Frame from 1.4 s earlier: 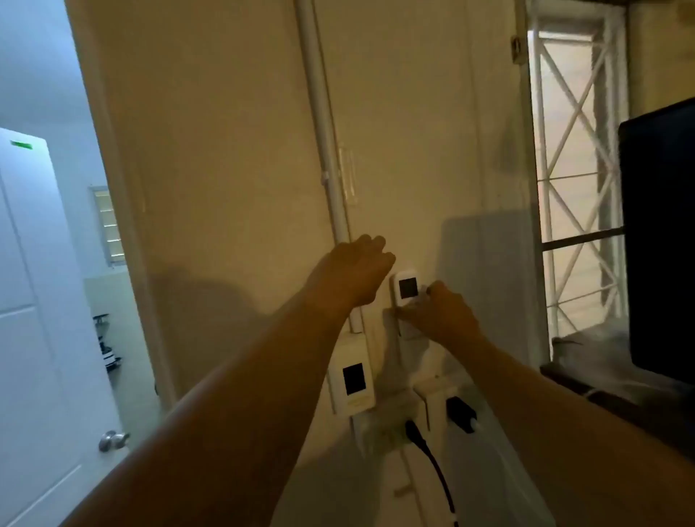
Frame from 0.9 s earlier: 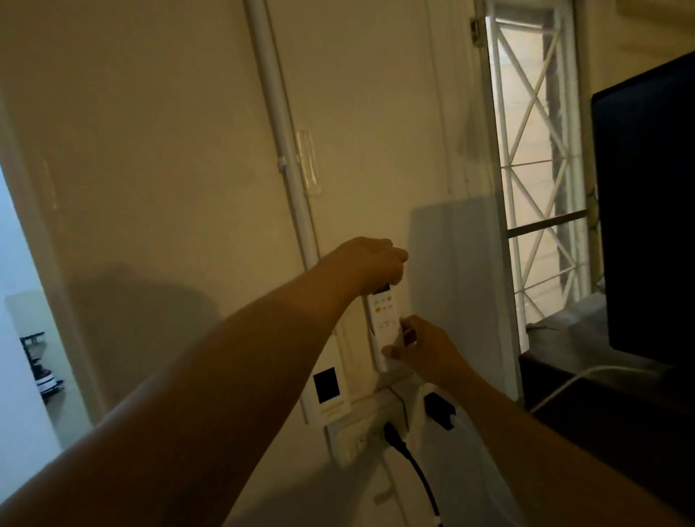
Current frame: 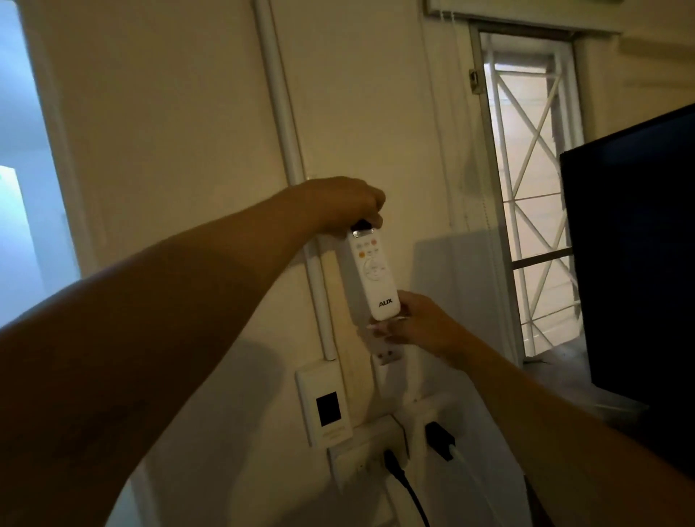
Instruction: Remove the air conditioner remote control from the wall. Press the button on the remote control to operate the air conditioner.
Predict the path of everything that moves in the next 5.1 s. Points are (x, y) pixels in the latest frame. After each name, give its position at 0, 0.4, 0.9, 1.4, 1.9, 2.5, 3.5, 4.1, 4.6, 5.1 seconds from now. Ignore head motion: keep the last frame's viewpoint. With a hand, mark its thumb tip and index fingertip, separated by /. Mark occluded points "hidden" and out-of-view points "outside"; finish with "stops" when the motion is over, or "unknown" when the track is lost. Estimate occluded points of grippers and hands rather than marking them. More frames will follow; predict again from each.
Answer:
white air conditioner remote control: (374, 266) (360, 255) (322, 292) hidden hidden hidden hidden hidden hidden hidden
left hand: (341, 233)/(373, 221) (321, 214)/(327, 182) (313, 317)/(314, 291) unknown
right hand: (379, 328)/(374, 303) (366, 294)/(354, 281) (330, 343)/(324, 332) unknown

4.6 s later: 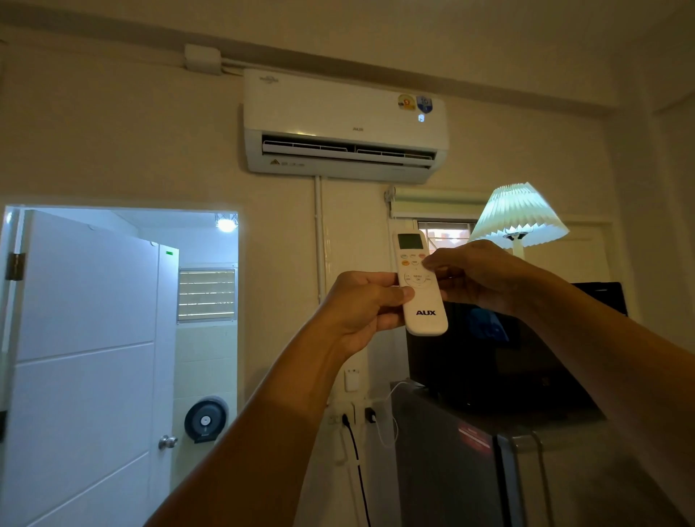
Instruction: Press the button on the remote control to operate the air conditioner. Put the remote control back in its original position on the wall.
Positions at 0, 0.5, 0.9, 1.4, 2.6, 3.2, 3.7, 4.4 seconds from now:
white air conditioner remote control: (419, 281) (414, 284) (380, 307) (355, 357) (345, 347) (349, 352) (349, 357) (348, 362)
left hand: (407, 297)/(409, 279) (404, 300)/(405, 282) (370, 322)/(372, 303) (347, 367)/(351, 350) (343, 355)/(341, 355) (348, 361)/(346, 364) (349, 365)/(345, 368) (342, 373)/(343, 376)
right hand: (420, 263)/(420, 264) (416, 268)/(419, 267) (381, 290)/(387, 289) (336, 308)/(356, 320) (339, 331)/(350, 333) (343, 336)/(353, 335) (343, 342)/(352, 339) (343, 347)/(351, 347)

